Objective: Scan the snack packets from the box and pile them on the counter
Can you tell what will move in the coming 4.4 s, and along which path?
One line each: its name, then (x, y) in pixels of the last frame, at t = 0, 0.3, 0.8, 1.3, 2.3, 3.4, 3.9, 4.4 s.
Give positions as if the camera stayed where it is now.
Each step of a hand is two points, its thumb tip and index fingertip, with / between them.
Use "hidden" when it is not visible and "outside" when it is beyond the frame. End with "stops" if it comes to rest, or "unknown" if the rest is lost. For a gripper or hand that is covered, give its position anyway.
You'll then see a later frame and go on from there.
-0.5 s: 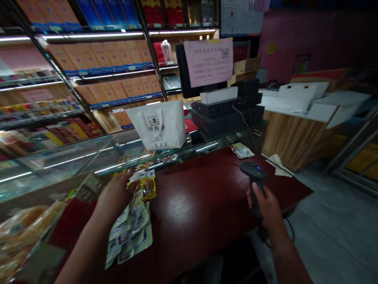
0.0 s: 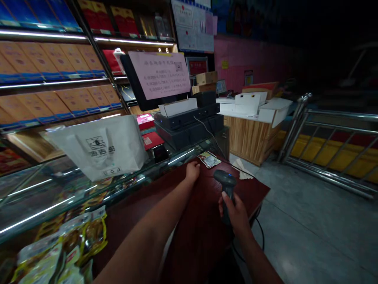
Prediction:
black handheld barcode scanner: (226, 185) (226, 185) (226, 186) (199, 228) (189, 233) (195, 230) (194, 231) (185, 229)
yellow-green snack packet: (209, 159) (209, 158) (199, 174) (155, 194) (152, 197) outside outside outside
left hand: (200, 165)/(199, 163) (202, 156)/(197, 156) (192, 169)/(191, 172) (146, 199)/(142, 201) (139, 202)/(135, 206) outside outside (101, 265)/(110, 250)
right hand: (222, 191)/(221, 201) (221, 190)/(220, 198) (222, 191)/(221, 201) (200, 242)/(199, 250) (187, 252)/(192, 260) (191, 243)/(190, 237) (192, 245)/(191, 237) (186, 237)/(185, 253)

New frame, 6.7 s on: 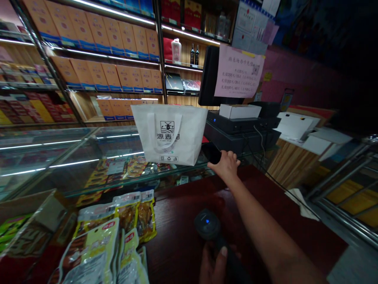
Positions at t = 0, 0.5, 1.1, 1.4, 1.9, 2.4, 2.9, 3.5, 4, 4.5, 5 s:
smartphone: (212, 153) (269, 220) (275, 230) stops
left hand: (222, 243)/(220, 242) (227, 239)/(223, 234) (229, 238)/(226, 235) stops
right hand: (210, 164)/(221, 154) (266, 232)/(280, 221) (305, 253)/(290, 253) (294, 239)/(279, 230) (306, 242)/(287, 241) (292, 246)/(276, 243) (293, 241)/(278, 238) (299, 243)/(282, 245) (310, 243)/(290, 237) stops

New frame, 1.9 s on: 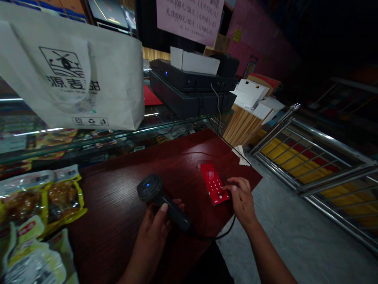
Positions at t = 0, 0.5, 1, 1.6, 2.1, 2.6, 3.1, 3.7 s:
right hand: (233, 187)/(222, 189) (224, 192)/(214, 193) (225, 188)/(216, 189) (229, 189)/(218, 193) (236, 187)/(224, 186) stops

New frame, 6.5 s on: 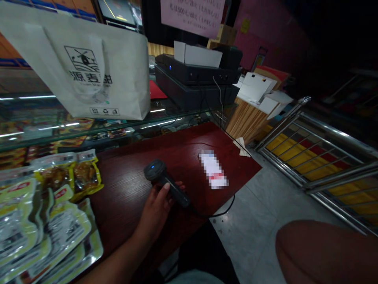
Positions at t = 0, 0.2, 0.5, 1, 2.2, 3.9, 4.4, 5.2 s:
black handheld barcode scanner: (164, 179) (164, 179) (164, 178) (163, 178) (157, 181) (205, 202) (214, 205) (203, 205)
yellow-green snack packet: (12, 221) (12, 221) (12, 221) (12, 221) (12, 221) outside (10, 217) (136, 170)
smartphone: (213, 170) (213, 170) (213, 170) (214, 171) (164, 110) stops
left hand: (172, 182)/(172, 181) (171, 181)/(172, 180) (171, 181)/(172, 180) (172, 180)/(172, 179) (161, 187)/(168, 187) outside outside (130, 176)/(125, 169)

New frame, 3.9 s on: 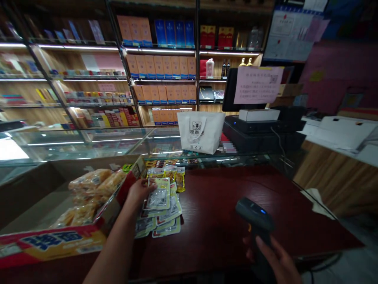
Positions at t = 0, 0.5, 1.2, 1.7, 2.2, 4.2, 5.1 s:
black handheld barcode scanner: (258, 221) (267, 226) (255, 224) (254, 216) (256, 213) hidden hidden
yellow-green snack packet: (158, 194) (173, 179) (211, 179) (219, 182) (222, 181) (273, 171) (273, 171)
left hand: (159, 186)/(153, 185) (172, 172)/(167, 174) (210, 179)/(206, 176) (217, 179)/(212, 178) (221, 179)/(215, 177) (269, 177)/(266, 175) (166, 195)/(156, 187)
right hand: (260, 236)/(250, 238) (260, 247)/(258, 242) (251, 236)/(248, 234) (251, 224)/(248, 213) (254, 220)/(251, 212) unknown

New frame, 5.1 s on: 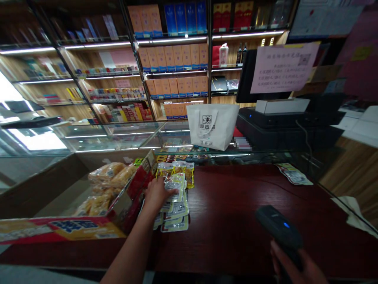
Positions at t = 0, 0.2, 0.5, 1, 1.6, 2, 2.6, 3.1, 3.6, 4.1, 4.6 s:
black handheld barcode scanner: hidden (280, 230) (280, 229) (282, 223) (284, 228) (277, 223) (291, 217) (315, 220) (314, 219) (317, 226) (313, 229)
yellow-green snack packet: (174, 188) (174, 188) (187, 180) (245, 206) (234, 176) (238, 175) (248, 175) (275, 171) (277, 172) stops
left hand: (175, 189)/(165, 181) (171, 185)/(167, 180) (186, 177)/(184, 179) (246, 209)/(238, 195) (230, 175)/(225, 176) (234, 174)/(228, 175) (245, 172)/(238, 174) (270, 164)/(269, 165) unknown

